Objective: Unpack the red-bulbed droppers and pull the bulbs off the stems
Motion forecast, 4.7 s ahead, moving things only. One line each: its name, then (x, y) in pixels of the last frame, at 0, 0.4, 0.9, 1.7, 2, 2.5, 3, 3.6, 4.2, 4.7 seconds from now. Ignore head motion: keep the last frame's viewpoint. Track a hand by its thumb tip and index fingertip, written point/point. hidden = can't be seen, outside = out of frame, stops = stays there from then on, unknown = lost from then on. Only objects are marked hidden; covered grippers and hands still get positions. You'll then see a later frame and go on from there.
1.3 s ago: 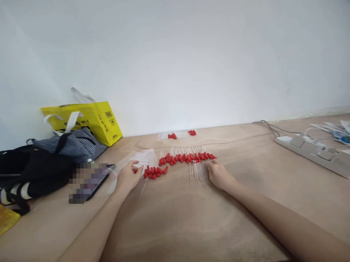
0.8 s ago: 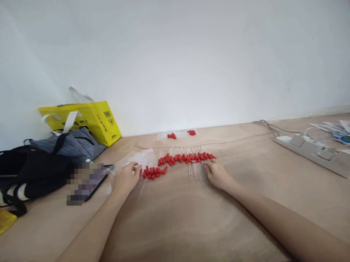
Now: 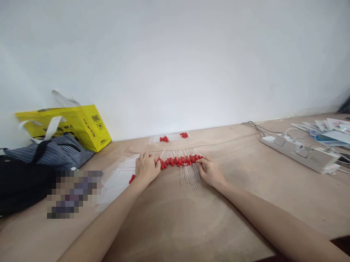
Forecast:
red-bulbed glass dropper: (157, 160) (172, 183) (174, 185) (153, 184) (129, 173) (126, 181) (124, 185) stops
red-bulbed glass dropper: hidden hidden hidden hidden (151, 166) (151, 166) (151, 166) (152, 165) (174, 183) (176, 187)
left hand: (159, 162)/(156, 166) (165, 186)/(166, 186) (170, 186)/(174, 183) (155, 184)/(160, 185) (135, 173)/(136, 169) (130, 175)/(129, 180) (130, 172)/(129, 174) (154, 163)/(149, 170) (168, 186)/(169, 186) (173, 189)/(177, 184)
right hand: (199, 165)/(195, 163) (183, 184)/(177, 175) (182, 183)/(176, 183) (192, 177)/(188, 177) (205, 168)/(197, 165) (204, 170)/(199, 174) (201, 170)/(196, 173) (202, 164)/(199, 165) (185, 183)/(180, 175) (182, 185)/(178, 186)

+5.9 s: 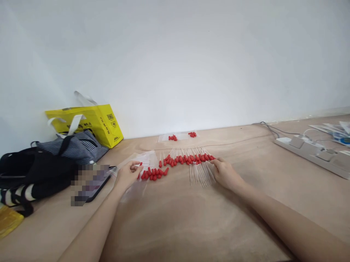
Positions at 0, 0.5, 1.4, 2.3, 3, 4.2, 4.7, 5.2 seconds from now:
red-bulbed glass dropper: (139, 166) (144, 174) hidden (142, 178) hidden hidden hidden hidden
red-bulbed glass dropper: (160, 162) (160, 162) (165, 166) (185, 185) (146, 167) hidden hidden hidden
red-bulbed glass dropper: hidden hidden hidden (165, 160) (165, 160) (164, 158) (177, 173) (184, 179)
left hand: (143, 166)/(142, 164) (147, 163)/(145, 164) (166, 167)/(164, 168) (179, 184)/(181, 187) (150, 166)/(151, 160) (164, 158)/(162, 161) (174, 174)/(174, 176) (181, 181)/(184, 179)
right hand: (216, 167)/(208, 165) (215, 169)/(208, 168) (205, 165)/(202, 160) (191, 182)/(188, 184) (209, 167)/(202, 167) (214, 159)/(211, 160) (200, 169)/(198, 162) (191, 179)/(186, 179)

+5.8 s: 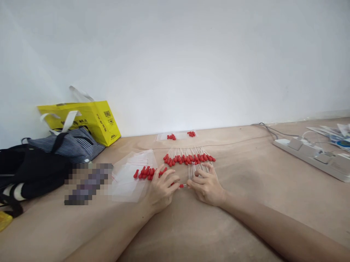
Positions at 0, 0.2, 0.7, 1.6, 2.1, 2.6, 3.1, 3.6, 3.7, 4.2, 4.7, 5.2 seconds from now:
red-bulbed glass dropper: (183, 186) (170, 181) (152, 162) hidden hidden hidden hidden hidden hidden hidden hidden hidden
red-bulbed glass dropper: hidden hidden (165, 159) (165, 159) (161, 166) (178, 174) (185, 178) (187, 184) (188, 185) (187, 185) (150, 170) hidden
left hand: (177, 184)/(179, 188) (169, 181)/(173, 184) (156, 162)/(155, 160) (161, 152)/(159, 158) (164, 166)/(163, 170) (171, 175)/(172, 178) (181, 179)/(183, 176) (180, 183)/(182, 184) (178, 183)/(182, 186) (179, 184)/(183, 186) (157, 172)/(161, 172) (165, 174)/(167, 167)
right hand: (191, 183)/(188, 185) (198, 178)/(195, 180) (209, 169)/(203, 170) (216, 163)/(215, 166) (207, 166)/(205, 169) (205, 161)/(201, 159) (191, 177)/(187, 177) (192, 183)/(189, 183) (193, 183)/(191, 185) (192, 185)/(193, 188) (206, 169)/(203, 171) (206, 170)/(200, 172)

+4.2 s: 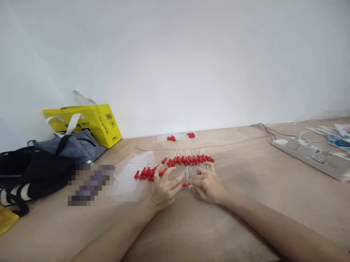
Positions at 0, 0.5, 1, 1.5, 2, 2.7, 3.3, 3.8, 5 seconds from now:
red-bulbed glass dropper: (186, 185) (151, 171) hidden hidden hidden hidden hidden hidden hidden
red-bulbed glass dropper: (165, 159) (165, 159) (165, 159) (164, 158) (158, 152) (182, 169) (180, 175) (177, 175) (186, 176)
left hand: (178, 184)/(182, 186) (157, 172)/(161, 173) (165, 175)/(166, 168) (164, 159)/(161, 161) (157, 156)/(156, 159) (179, 175)/(179, 181) (180, 177)/(179, 183) (178, 176)/(176, 182) (186, 180)/(184, 185)
right hand: (190, 184)/(192, 188) (205, 169)/(202, 171) (205, 170)/(199, 172) (202, 174)/(198, 176) (204, 167)/(202, 168) (206, 170)/(202, 162) (192, 217)/(183, 185) (189, 201)/(182, 196) (196, 171)/(190, 164)

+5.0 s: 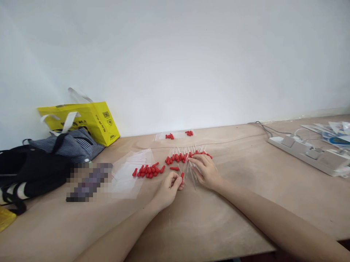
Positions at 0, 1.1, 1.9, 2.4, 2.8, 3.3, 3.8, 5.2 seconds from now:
red-bulbed glass dropper: (183, 173) (181, 182) (151, 159) hidden hidden hidden hidden hidden
red-bulbed glass dropper: (167, 159) (167, 159) (167, 159) (170, 157) (170, 158) (169, 160) (180, 177) (141, 164)
left hand: (183, 177)/(182, 182) (170, 181)/(178, 186) (158, 159)/(154, 161) (178, 159)/(175, 159) (188, 161)/(185, 157) (174, 158)/(176, 155) (173, 180)/(176, 178) (143, 165)/(142, 159)
right hand: (193, 168)/(188, 161) (190, 180)/(189, 182) (216, 165)/(210, 163) (211, 164)/(208, 164) (211, 164)/(207, 164) (210, 162)/(206, 161) (186, 178)/(181, 174) (200, 167)/(193, 163)

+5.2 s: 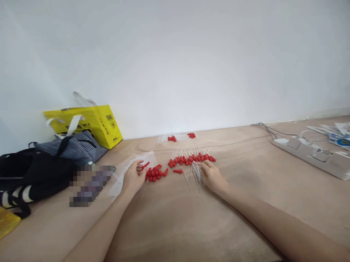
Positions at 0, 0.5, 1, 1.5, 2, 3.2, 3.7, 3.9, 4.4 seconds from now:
red-bulbed glass dropper: hidden (214, 158) (214, 158) (214, 158) (214, 158) (215, 168) (218, 171) (220, 169) (216, 166)
left hand: (147, 168)/(145, 162) (153, 165)/(152, 165) (182, 173)/(184, 171) (182, 161)/(182, 160) (188, 157)/(185, 158) (184, 171)/(183, 173) (185, 183)/(182, 188) (195, 197)/(185, 187) (186, 182)/(180, 181)
right hand: (204, 170)/(196, 165) (197, 173)/(194, 175) (197, 203)/(190, 181) (191, 187)/(191, 179) (192, 182)/(192, 178) (211, 156)/(211, 165) (211, 158)/(215, 169) (213, 158)/(217, 168) (213, 155)/(214, 161)

